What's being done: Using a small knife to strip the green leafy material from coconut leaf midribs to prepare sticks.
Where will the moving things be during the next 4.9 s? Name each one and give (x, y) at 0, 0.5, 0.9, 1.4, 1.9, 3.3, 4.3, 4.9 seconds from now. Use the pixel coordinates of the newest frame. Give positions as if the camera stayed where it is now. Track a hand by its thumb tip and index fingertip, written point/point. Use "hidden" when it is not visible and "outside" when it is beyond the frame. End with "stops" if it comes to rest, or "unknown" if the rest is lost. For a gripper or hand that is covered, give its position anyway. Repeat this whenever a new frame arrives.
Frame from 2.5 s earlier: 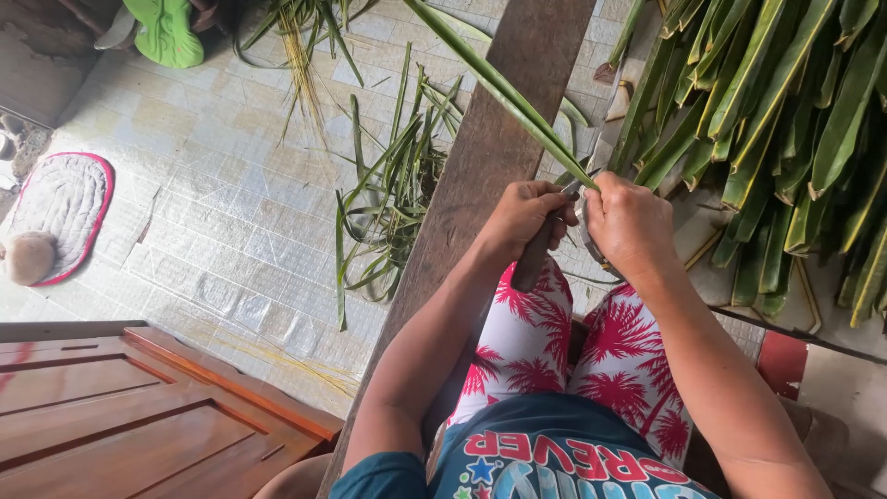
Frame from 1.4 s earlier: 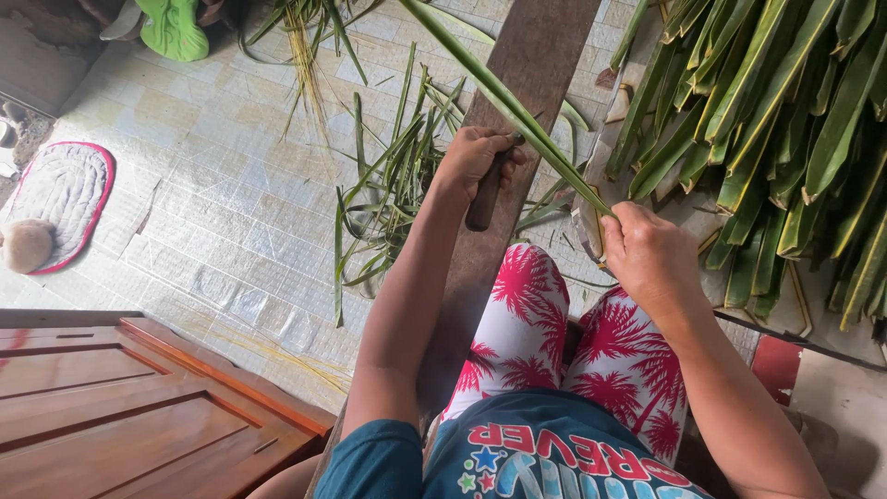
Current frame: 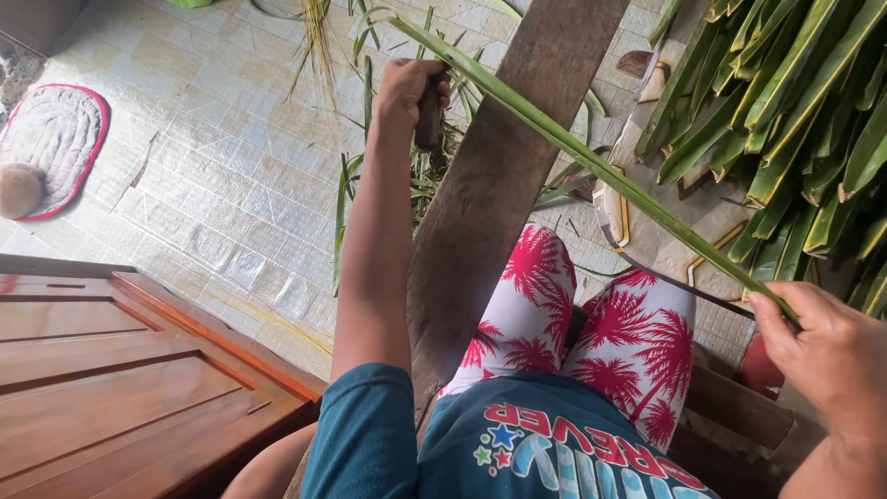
small wooden-handled knife: (434, 100) (397, 96) (376, 96) (443, 124) (542, 171) (512, 161) (458, 115) (444, 121)
coconut leaf midrib: (589, 162) (610, 181) (620, 194) (631, 76) (566, 46) (681, 45) (590, 94) (611, 187)
green leaf blade strip: hidden hidden hidden (564, 95) (512, 74) (462, 114) hidden hidden
left hand: (443, 66)/(443, 70) (403, 60)/(405, 62) (375, 65)/(377, 66) (444, 93)/(443, 92) (566, 96)/(559, 126) (521, 119)/(514, 130) (467, 61)/(478, 66) (452, 70)/(451, 77)
right hand: (761, 292)/(765, 295) (794, 314)/(791, 312) (814, 321)/(811, 317) (664, 186)/(693, 153) (596, 132)/(591, 103) (642, 70)/(635, 71) (669, 225)/(657, 228) (799, 311)/(792, 300)

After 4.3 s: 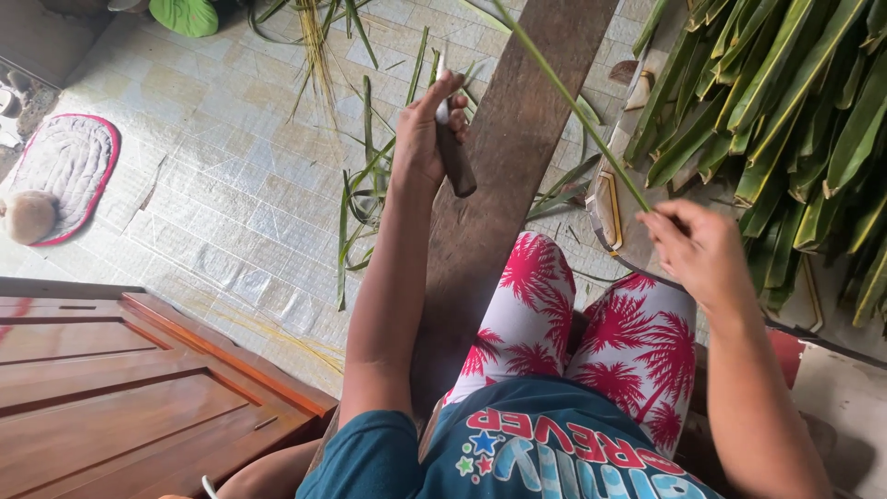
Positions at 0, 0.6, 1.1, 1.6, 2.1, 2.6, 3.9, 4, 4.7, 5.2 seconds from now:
small wooden-handled knife: (446, 128) (434, 134) (459, 144) (525, 172) (501, 167) (491, 158) (469, 168) (465, 166) (430, 152) (465, 173)
coconut leaf midrib: (571, 103) (600, 191) (610, 209) (641, 229) (592, 219) (589, 230) (581, 212) (581, 212) (579, 213) (580, 199)
left hand: (452, 77)/(464, 81) (439, 86)/(439, 93) (468, 101)/(459, 110) (542, 132)/(531, 141) (505, 115)/(515, 130) (499, 118)/(506, 101) (487, 131)/(493, 116) (484, 128)/(490, 115) (437, 110)/(438, 97) (486, 132)/(493, 121)
right hand: (654, 224)/(643, 228) (787, 304)/(781, 294) (753, 325)/(755, 289) (620, 246)/(627, 212) (563, 183)/(557, 177) (547, 154)/(548, 153) (541, 179)/(540, 168) (540, 180)/(539, 170) (537, 189)/(536, 179) (543, 175)/(543, 160)

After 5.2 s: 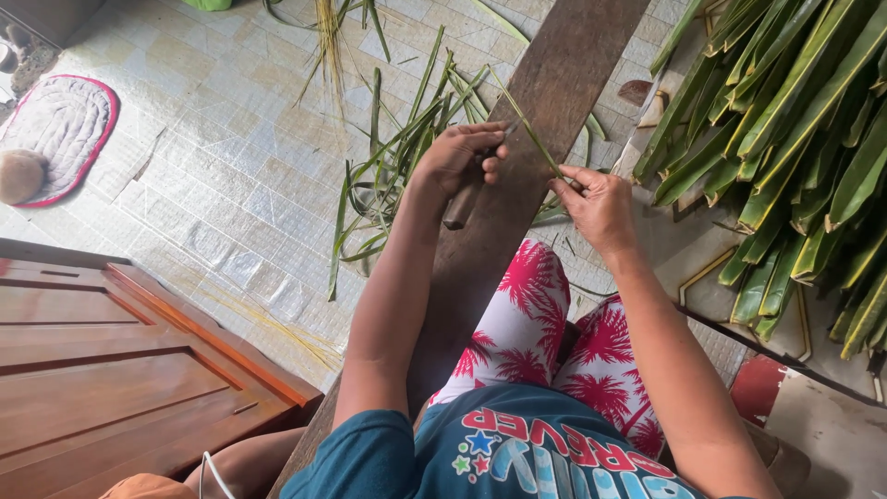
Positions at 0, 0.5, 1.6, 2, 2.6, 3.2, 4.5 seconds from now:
small wooden-handled knife: (475, 173) (489, 178) (453, 148) (433, 156) (479, 178) (428, 143) (465, 158)
left hand: (501, 135)/(509, 125) (511, 144)/(520, 131) (460, 109)/(464, 100) (446, 113)/(456, 105) (508, 142)/(518, 133) (430, 100)/(441, 85) (487, 124)/(497, 109)

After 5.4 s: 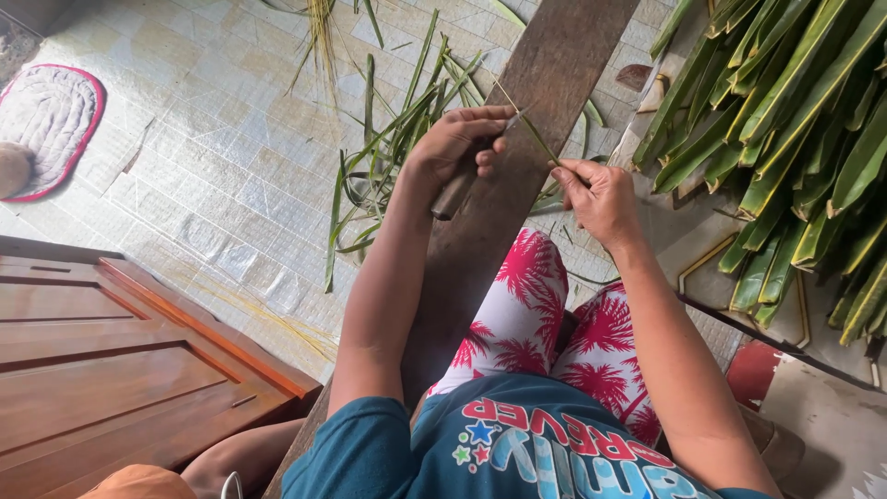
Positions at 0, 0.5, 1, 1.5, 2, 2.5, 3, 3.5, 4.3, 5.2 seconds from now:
small wooden-handled knife: (471, 164) (475, 160) (465, 150) (420, 127) (477, 156) (480, 154) (457, 147) (424, 125) (483, 157) (483, 157)
left hand: (499, 125)/(516, 111) (500, 126)/(513, 111) (489, 114)/(499, 101) (430, 89)/(432, 73) (506, 120)/(522, 106) (502, 119)/(515, 104) (475, 102)/(482, 87) (435, 83)/(442, 67) (511, 122)/(527, 102) (506, 115)/(517, 100)
right hand: (560, 169)/(553, 165) (556, 170)/(549, 167) (556, 171)/(550, 170) (553, 177)/(546, 168) (556, 167)/(553, 159) (555, 178)/(556, 164) (553, 180)/(549, 172) (553, 186)/(549, 172) (568, 169)/(561, 171) (571, 169)/(563, 168)

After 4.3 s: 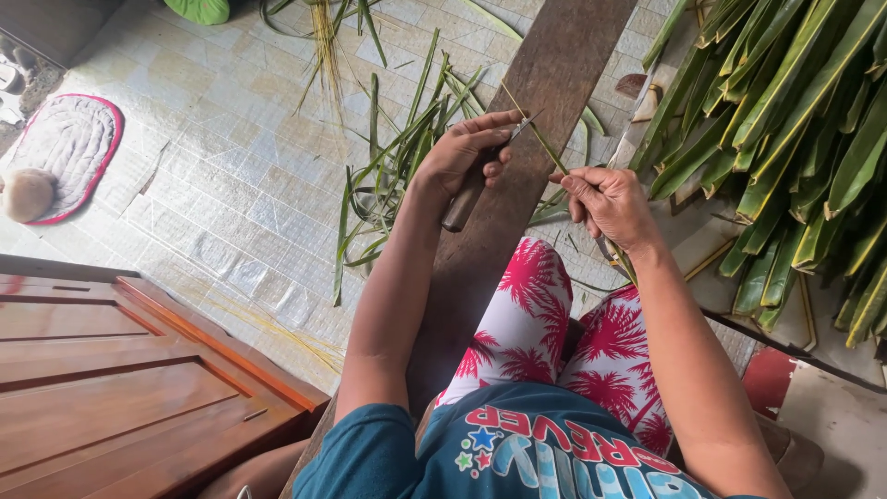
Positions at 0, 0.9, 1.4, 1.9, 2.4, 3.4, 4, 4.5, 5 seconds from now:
small wooden-handled knife: (481, 169) (481, 169) (483, 171) (458, 158) (430, 152) (442, 154) (479, 173) (457, 161) (451, 163)
left hand: (506, 134)/(522, 115) (502, 128)/(513, 113) (505, 133)/(516, 120) (480, 117)/(488, 102) (441, 106)/(450, 91) (455, 110)/(463, 92) (506, 136)/(518, 122) (478, 114)/(489, 98) (470, 111)/(479, 96)
right hand: (563, 178)/(556, 180) (565, 178)/(558, 178) (561, 180)/(554, 175) (554, 188)/(545, 183) (555, 188)/(544, 188) (559, 184)/(548, 195) (568, 175)/(549, 186) (565, 178)/(551, 201) (566, 175)/(559, 181)

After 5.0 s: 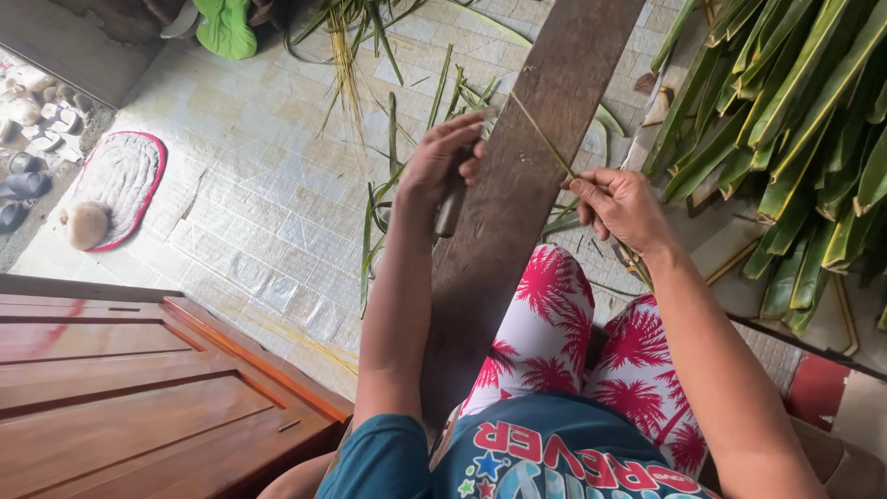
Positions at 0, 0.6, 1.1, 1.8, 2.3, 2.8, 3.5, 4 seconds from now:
small wooden-handled knife: (460, 177) (507, 202) (511, 204) (500, 197) (469, 182) (513, 198) (507, 191) (461, 163)
coconut leaf midrib: (593, 205) (592, 208) (588, 196) (580, 199) stops
left hand: (475, 127)/(484, 111) (534, 170)/(545, 157) (545, 173)/(556, 163) (529, 163)/(539, 154) (489, 142)/(495, 125) (541, 167)/(547, 160) (532, 158)/(535, 154) (470, 129)/(472, 119)
right hand: (573, 183)/(567, 188) (568, 182)/(566, 179) (563, 178)/(563, 178) (557, 186)/(556, 182) (557, 183)/(556, 179) (560, 181)/(564, 163) (555, 182)/(560, 166) (549, 187)/(557, 172)

